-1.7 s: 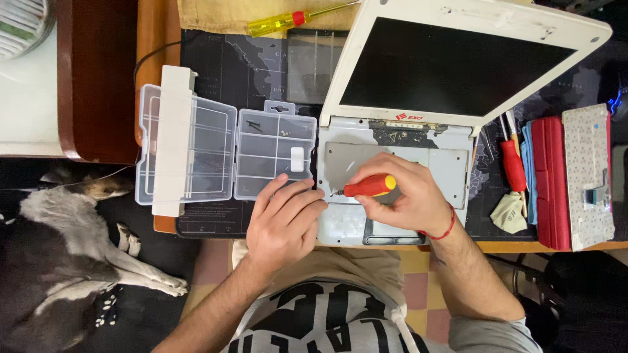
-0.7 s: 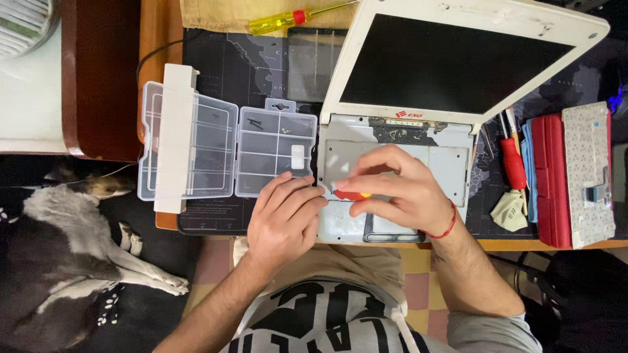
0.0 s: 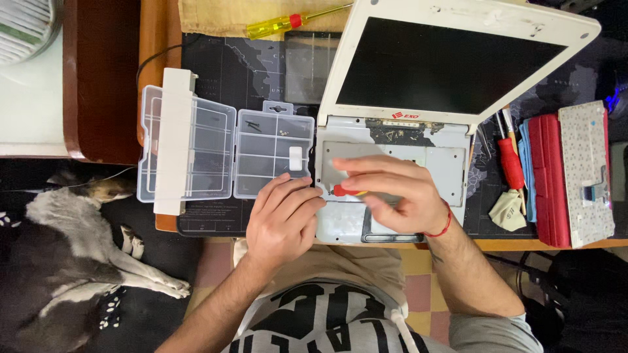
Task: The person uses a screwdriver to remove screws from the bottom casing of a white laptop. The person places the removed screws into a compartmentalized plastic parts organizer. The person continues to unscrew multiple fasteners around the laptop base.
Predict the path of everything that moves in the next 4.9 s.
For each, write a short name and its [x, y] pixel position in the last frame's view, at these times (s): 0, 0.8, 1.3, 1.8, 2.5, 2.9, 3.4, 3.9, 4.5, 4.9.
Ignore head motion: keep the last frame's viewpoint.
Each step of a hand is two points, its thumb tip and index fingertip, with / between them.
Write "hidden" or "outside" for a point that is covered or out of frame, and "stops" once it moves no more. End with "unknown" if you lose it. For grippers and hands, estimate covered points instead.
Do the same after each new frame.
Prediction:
red and yellow precision screwdriver: [346, 190] [347, 195] [356, 203] [347, 191] stops
right hand: [359, 196]/[342, 188] [367, 194]/[338, 190] [347, 215]/[340, 200] [346, 197]/[340, 183] [347, 194]/[335, 180] [349, 206]/[343, 190] [354, 201]/[341, 210] [358, 196]/[347, 195] [347, 211]/[354, 211] [343, 211]/[345, 210]

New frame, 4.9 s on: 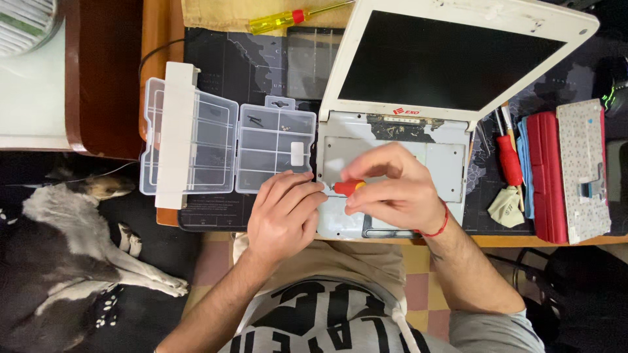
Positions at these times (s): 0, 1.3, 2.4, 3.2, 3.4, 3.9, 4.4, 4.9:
red and yellow precision screwdriver: [347, 187] [340, 188] [345, 189] [353, 181] [355, 179] [355, 177] [364, 173] [398, 147]
tiny metal screw: hidden hidden hidden hidden hidden [331, 190] [329, 191] [348, 182]
left hand: [309, 197]/[325, 198] [308, 197]/[324, 198] [309, 197]/[324, 199] [309, 196]/[324, 199] [309, 196]/[324, 200] [309, 197]/[325, 199] [307, 197]/[325, 198] [348, 192]/[345, 177]
right hand: [345, 204]/[347, 203] [344, 202]/[341, 188] [345, 198]/[336, 178] [343, 188]/[349, 165] [346, 186]/[353, 163] [345, 185]/[353, 160] [358, 183]/[372, 153] [401, 147]/[421, 113]

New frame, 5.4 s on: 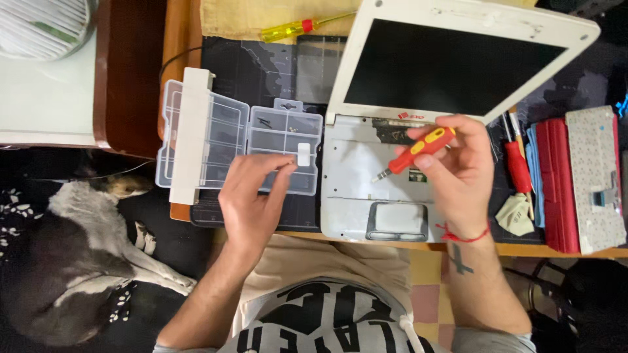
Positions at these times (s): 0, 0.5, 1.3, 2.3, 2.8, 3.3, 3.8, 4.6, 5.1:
red and yellow precision screwdriver: [420, 150] [399, 161] [411, 153] [349, 132] [344, 130] [348, 132] [346, 134] [346, 135] [351, 132]
left hand: [290, 164]/[294, 161] [293, 150]/[298, 150] [285, 134]/[286, 130] [334, 185]/[337, 171] stops
right hand: [419, 154]/[442, 117] [395, 175]/[406, 139] [411, 167]/[429, 139] [348, 138]/[346, 118] [346, 134]/[335, 125] [342, 149]/[339, 139] [337, 155]/[335, 144] [345, 169]/[331, 148] [343, 145]/[340, 138]

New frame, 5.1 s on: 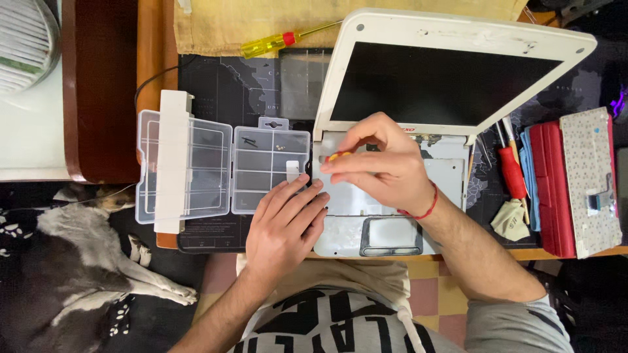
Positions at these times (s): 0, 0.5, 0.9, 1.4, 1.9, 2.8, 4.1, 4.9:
right hand: [331, 171]/[327, 165] [339, 160]/[323, 158] [340, 173]/[331, 155] [327, 186]/[326, 174] [338, 168]/[334, 164] [344, 169]/[327, 161] [338, 169]/[323, 154] [334, 179]/[320, 169]

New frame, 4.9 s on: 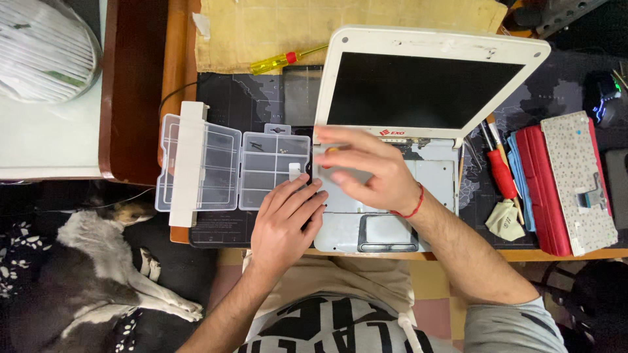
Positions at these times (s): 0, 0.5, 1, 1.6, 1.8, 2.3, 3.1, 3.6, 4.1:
red and yellow precision screwdriver: [330, 155] [331, 158] [332, 160] [344, 151] [340, 153] [340, 151] [336, 154] stops
right hand: [329, 171]/[316, 162] [329, 167]/[327, 155] [335, 161]/[324, 151] [338, 162]/[338, 138] [336, 162]/[333, 138] [336, 160]/[333, 137] [335, 158]/[325, 140] [332, 161]/[327, 140] [332, 160]/[323, 138]

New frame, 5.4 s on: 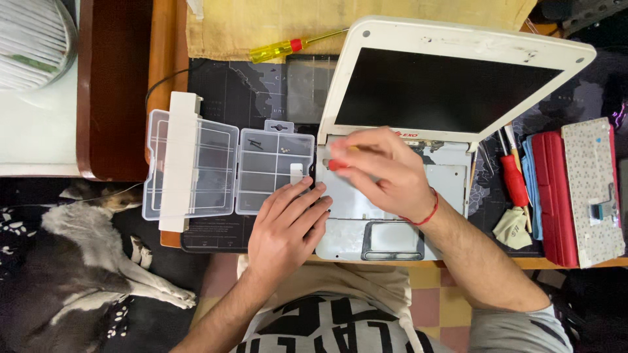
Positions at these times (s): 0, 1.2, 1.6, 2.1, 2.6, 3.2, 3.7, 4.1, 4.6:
red and yellow precision screwdriver: [341, 160] [342, 155] [343, 159] [358, 151] [376, 142] [384, 147] [422, 140] [447, 155] [430, 160]
left hand: [325, 208]/[331, 200] [327, 208]/[333, 201] [327, 208]/[332, 200] [326, 209]/[334, 201] [323, 189]/[324, 177] [291, 167]/[292, 166] [289, 178]/[295, 174] [360, 223]/[361, 206] [360, 231]/[363, 209]
right hand: [338, 167]/[334, 154] [340, 164]/[326, 164] [338, 165]/[329, 156] [354, 154]/[356, 134] [378, 144]/[387, 115] [383, 153]/[400, 124] [408, 152]/[444, 115] [445, 166]/[451, 134] [426, 171]/[434, 144]

